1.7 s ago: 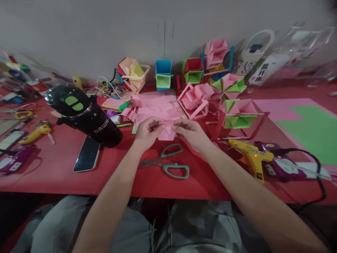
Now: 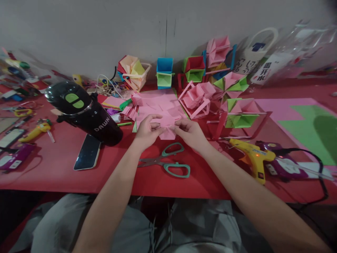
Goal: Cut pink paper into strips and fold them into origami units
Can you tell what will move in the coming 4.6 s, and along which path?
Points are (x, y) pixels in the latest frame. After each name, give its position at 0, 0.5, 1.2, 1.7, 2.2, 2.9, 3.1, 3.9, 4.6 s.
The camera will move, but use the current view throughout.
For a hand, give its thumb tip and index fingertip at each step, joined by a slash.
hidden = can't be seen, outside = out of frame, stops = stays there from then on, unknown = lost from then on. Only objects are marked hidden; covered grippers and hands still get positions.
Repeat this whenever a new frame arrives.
left hand: (167, 129)/(163, 119) (168, 129)/(164, 121) (167, 127)/(162, 121) (172, 129)/(165, 123) (169, 128)/(163, 122) (165, 125)/(161, 123) (167, 127)/(167, 122) (167, 127)/(168, 125) (167, 130)/(170, 119)
right hand: (169, 126)/(173, 131) (169, 128)/(174, 131) (175, 121)/(172, 125) (171, 127)/(176, 131) (169, 128)/(176, 130) (171, 126)/(179, 124) (172, 127)/(175, 125) (173, 127)/(168, 126) (172, 127)/(174, 122)

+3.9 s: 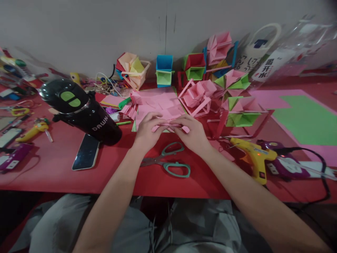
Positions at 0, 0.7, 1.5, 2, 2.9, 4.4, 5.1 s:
small folded pink paper: (168, 125) (170, 125) (171, 130) (173, 130) (173, 129) (174, 132) (171, 130)
left hand: (166, 126)/(168, 124) (166, 129)/(170, 118) (169, 125)/(166, 128) (170, 125)/(168, 127) (172, 132)/(169, 126) (171, 131)/(174, 131) (170, 128)/(172, 131)
right hand: (173, 126)/(168, 125) (172, 126)/(174, 121) (171, 128)/(171, 127) (171, 127)/(172, 126) (171, 128)/(171, 124) (173, 126)/(177, 129) (173, 125)/(174, 126)

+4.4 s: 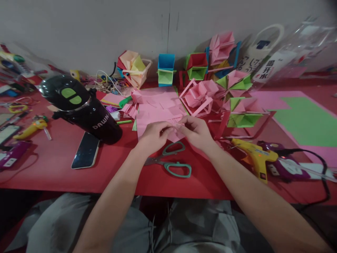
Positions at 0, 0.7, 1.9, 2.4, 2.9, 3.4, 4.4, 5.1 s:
small folded pink paper: (175, 131) (173, 130) (171, 126) (172, 126) (174, 126) (172, 127) (175, 125) (176, 123)
left hand: (172, 130)/(176, 131) (171, 128)/(174, 131) (168, 131)/(171, 123) (168, 131)/(167, 130) (169, 132)/(167, 133) (167, 130)/(164, 136) (172, 132)/(170, 131) (170, 118)/(175, 118)
right hand: (175, 125)/(179, 129) (175, 124)/(176, 125) (171, 127)/(172, 127) (177, 127)/(181, 131) (175, 126)/(183, 133) (177, 127)/(185, 134) (180, 125)/(180, 130) (181, 123)/(185, 122)

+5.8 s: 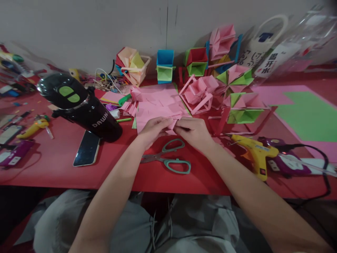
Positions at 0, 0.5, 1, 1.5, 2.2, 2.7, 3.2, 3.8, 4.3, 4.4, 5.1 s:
left hand: (174, 120)/(171, 125) (171, 120)/(169, 116) (169, 117)/(171, 121) (173, 121)/(172, 119) stops
right hand: (177, 127)/(178, 134) (175, 126)/(172, 128) (177, 127)/(178, 133) (177, 128)/(179, 134) (175, 120)/(176, 124) (177, 121)/(173, 116) (173, 124)/(171, 118) (172, 122)/(171, 118) (173, 121)/(174, 118) (173, 122)/(173, 118) (172, 120)/(171, 122)

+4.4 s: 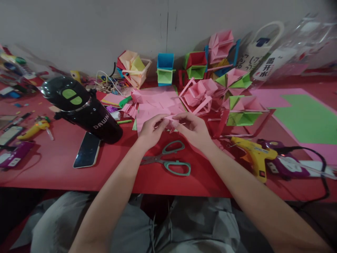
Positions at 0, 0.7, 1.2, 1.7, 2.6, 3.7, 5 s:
left hand: (169, 120)/(171, 117) (168, 122)/(171, 119) (167, 124)/(172, 120) (168, 124)/(172, 121) (168, 122)/(170, 124) (165, 117)/(160, 118) (163, 118)/(163, 118)
right hand: (173, 124)/(173, 120) (172, 122)/(171, 124) (173, 126)/(168, 123) (175, 125)/(170, 124) (175, 123)/(175, 123) (180, 117)/(179, 114) (179, 123)/(174, 115)

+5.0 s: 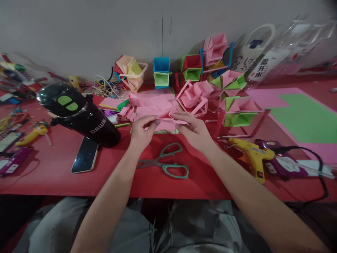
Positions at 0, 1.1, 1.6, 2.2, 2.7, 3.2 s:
small folded pink paper: (167, 124) (167, 125) (169, 130) (170, 131) (173, 128) (174, 126)
left hand: (160, 121)/(160, 121) (164, 125)/(162, 114) (167, 127)/(165, 122) (171, 127)/(166, 127) (168, 127)/(168, 122) (168, 128)/(168, 119)
right hand: (175, 125)/(170, 118) (173, 125)/(176, 123) (169, 138)/(174, 134) (166, 139)/(172, 143) (167, 132)/(168, 130) (169, 132)/(168, 127)

